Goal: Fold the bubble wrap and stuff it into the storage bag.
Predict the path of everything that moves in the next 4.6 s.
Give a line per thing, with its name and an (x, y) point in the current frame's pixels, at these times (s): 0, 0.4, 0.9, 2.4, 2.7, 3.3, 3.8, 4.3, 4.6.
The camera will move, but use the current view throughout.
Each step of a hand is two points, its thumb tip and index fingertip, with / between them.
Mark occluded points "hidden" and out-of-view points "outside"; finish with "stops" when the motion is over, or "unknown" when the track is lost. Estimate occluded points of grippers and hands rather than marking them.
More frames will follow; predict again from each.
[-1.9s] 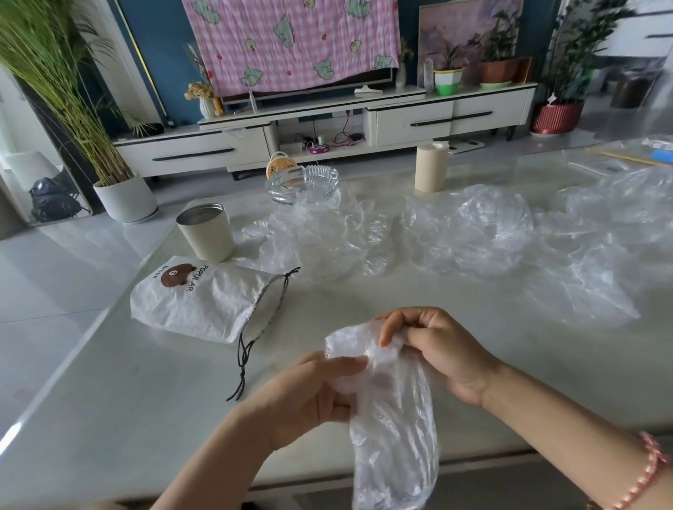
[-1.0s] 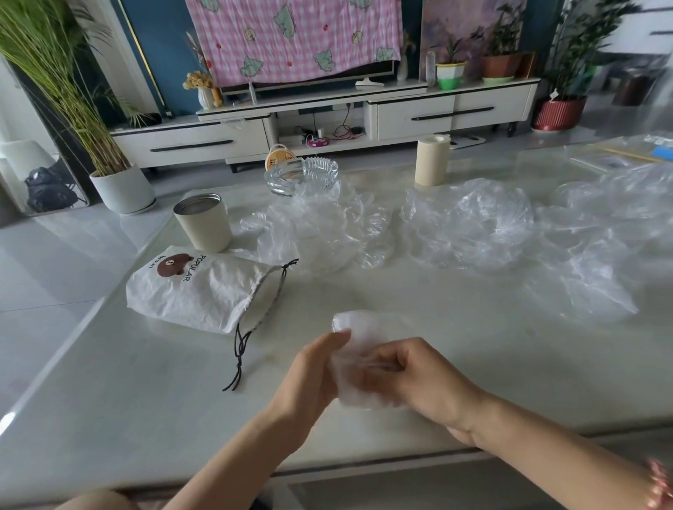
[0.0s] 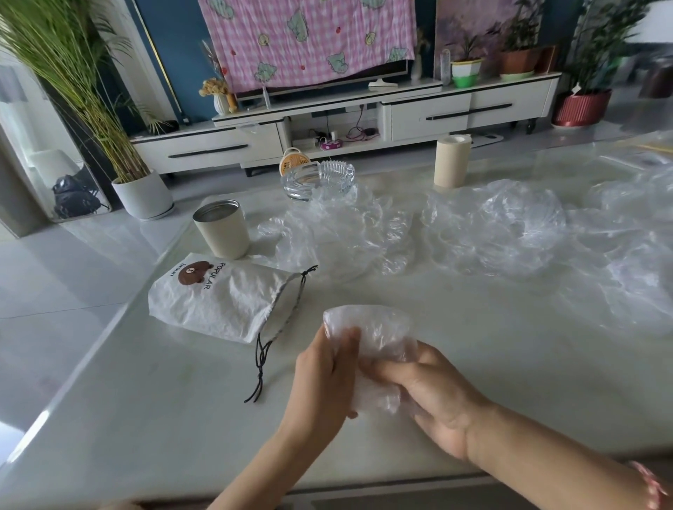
clear plastic wrap: (373, 349) (375, 354) (352, 361) (359, 328) (358, 323) (358, 328) (273, 300) hidden hidden
left hand: (355, 323)/(360, 348) (342, 344)/(369, 351) (334, 322)/(341, 349) (363, 336)/(365, 336) (350, 328)/(351, 338) (262, 303)/(238, 265) (250, 286)/(251, 251) (264, 326)/(270, 278) (278, 360)/(273, 296)
right hand: (355, 364)/(346, 357) (381, 361)/(373, 361) (395, 369)/(358, 396) (364, 330)/(368, 350) (363, 328)/(381, 311) (364, 331)/(370, 318) (271, 306)/(275, 301) (290, 269)/(286, 273) (306, 309)/(299, 291)

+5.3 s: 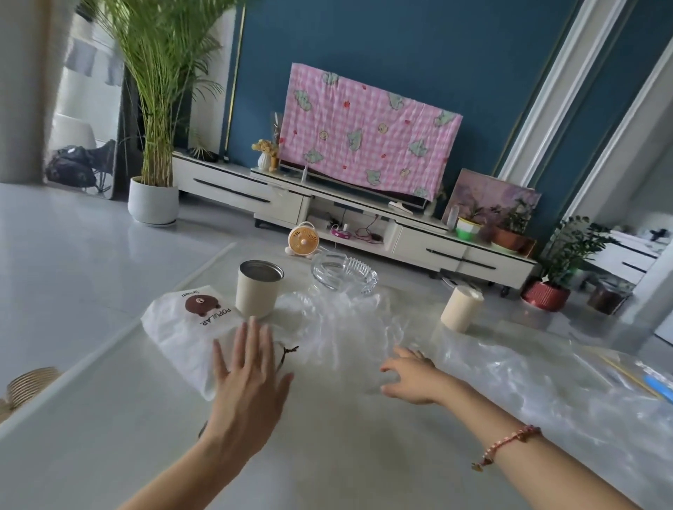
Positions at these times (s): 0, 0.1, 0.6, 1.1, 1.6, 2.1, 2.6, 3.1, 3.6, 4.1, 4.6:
clear plastic wrap: (373, 352) (375, 352) (394, 417) (358, 496) (348, 481) (343, 504) (337, 500) (321, 482) (335, 475) outside outside
left hand: (288, 363)/(265, 345) (311, 374)/(308, 347) (340, 399)/(320, 394) (295, 445)/(314, 412) (349, 488)/(300, 461) outside/(327, 506) (308, 488)/(308, 484) (290, 446)/(266, 482) (278, 496)/(256, 495) (323, 494)/(290, 486) (325, 442)/(314, 446)
right hand: (379, 385)/(379, 364) (383, 384)/(390, 366) (339, 474)/(319, 457) (403, 415)/(392, 413) (383, 481)/(365, 407) outside/(352, 500) outside/(357, 484) (351, 446)/(364, 479) (376, 435)/(382, 434) (312, 507)/(305, 442) (325, 484)/(321, 475)

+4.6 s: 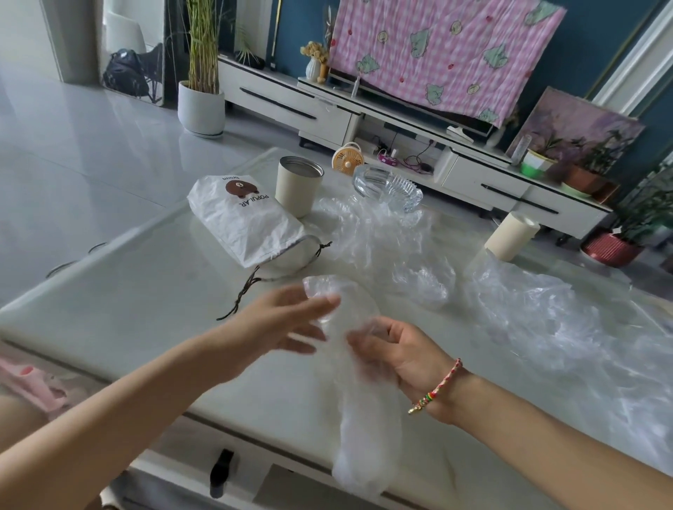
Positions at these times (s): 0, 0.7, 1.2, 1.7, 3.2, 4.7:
clear plastic wrap: (363, 379) (347, 397) (319, 350) (324, 309) (357, 305) (346, 292)
left hand: (350, 306)/(340, 314) (333, 329)/(349, 352) (314, 323)/(324, 329) (317, 312)/(331, 311) (332, 303)/(338, 313) (295, 253)/(293, 223)
right hand: (347, 341)/(344, 339) (364, 339)/(333, 343) (335, 353)/(308, 329) (326, 319)/(324, 327) (360, 320)/(360, 300) (339, 282)/(337, 284)

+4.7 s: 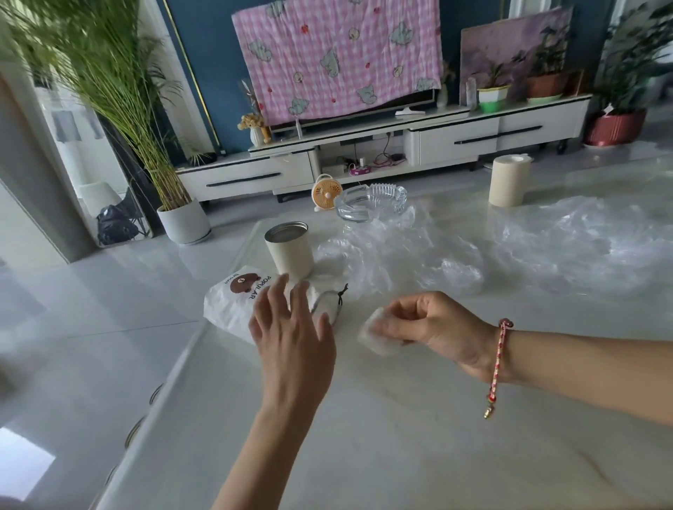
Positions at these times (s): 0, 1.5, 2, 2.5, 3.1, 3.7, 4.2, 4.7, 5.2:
clear plastic wrap: (450, 270) (447, 265) (448, 260) (436, 312) (434, 385) (427, 403) (435, 395) (420, 377) (406, 368)
white drawstring bag with bear print: (252, 305) (287, 313) (289, 320) stops
left hand: (316, 317)/(301, 291) (323, 362)/(320, 335) (396, 315)/(359, 267) (396, 294)/(408, 319) (389, 328)/(376, 335) (439, 410)/(395, 382) (465, 442)/(442, 440) (422, 401)/(398, 390) (377, 399)/(354, 396)
right hand: (369, 327)/(369, 328) (455, 273)/(451, 259) (473, 234)/(461, 234) (454, 286)/(434, 268) (495, 375)/(499, 364) (423, 388)/(412, 358) (475, 381)/(451, 361) (435, 359)/(447, 374) (424, 323)/(449, 320)

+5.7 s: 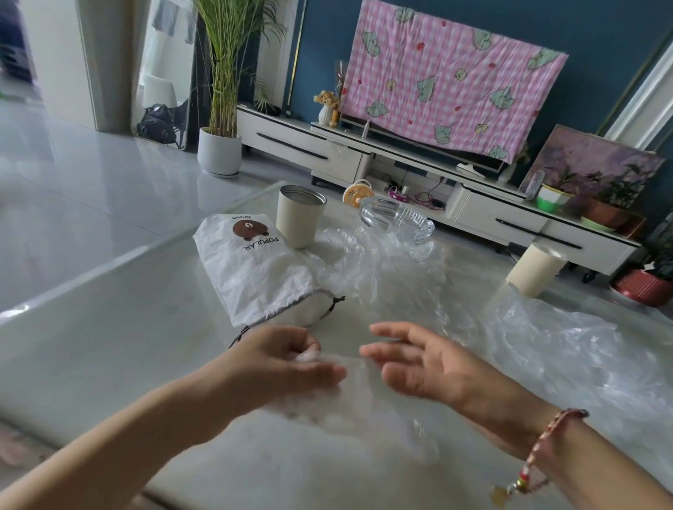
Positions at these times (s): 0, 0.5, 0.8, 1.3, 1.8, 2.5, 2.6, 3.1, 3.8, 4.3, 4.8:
clear plastic wrap: (352, 400) (350, 356) (342, 365) (337, 399) (358, 435) (320, 401) (321, 391) (334, 377) (339, 377) (347, 408) (333, 384)
left hand: (358, 368)/(302, 363) (328, 306)/(334, 317) (335, 336)/(340, 350) (335, 350)/(338, 373) (339, 393)/(345, 370) (341, 384)/(337, 402) (347, 392)/(339, 387) (339, 368)/(325, 386) (331, 344)/(314, 362) (323, 368)/(336, 401) (338, 393)/(344, 370)
right hand: (382, 371)/(373, 334) (358, 392)/(364, 397) (334, 402)/(339, 375) (365, 414)/(337, 371) (349, 399)/(364, 401) (295, 450)/(276, 453) (298, 427)/(288, 432) (299, 410)/(295, 424) (324, 395)/(326, 373) (360, 418)/(371, 436) (328, 401)/(330, 372)

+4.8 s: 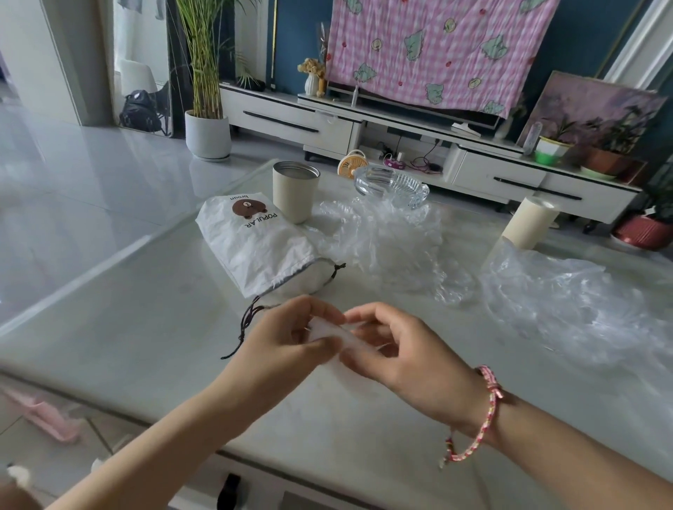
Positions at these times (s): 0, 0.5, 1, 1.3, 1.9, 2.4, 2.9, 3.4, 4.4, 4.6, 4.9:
clear plastic wrap: (339, 335) (335, 323) (321, 290) (321, 270) hidden hidden hidden hidden hidden hidden hidden
clear plastic wrap: hidden hidden hidden hidden (403, 232) (403, 232) (432, 243) hidden (606, 449) (546, 401) (566, 402)
white drawstring bag with bear print: (261, 247) (261, 247) (261, 247) (261, 247) (257, 243) (251, 241) (242, 242) stops
left hand: (344, 342)/(348, 323) (328, 355)/(344, 344) (301, 300)/(306, 292) (277, 311)/(276, 259) (307, 266)/(319, 229) (292, 286)/(287, 239) (319, 288)/(308, 246) (455, 304)/(404, 195) (460, 359)/(442, 325) (469, 403)/(429, 328) (452, 401)/(410, 314)
right hand: (336, 351)/(336, 327) (333, 321)/(328, 316) (320, 299)/(321, 282) (321, 272)/(329, 252) (303, 228)/(323, 225) (382, 279)/(384, 269) (419, 272)/(409, 271) (531, 253)/(518, 247) (480, 339)/(452, 314) (433, 337)/(418, 311) (453, 348)/(439, 310)

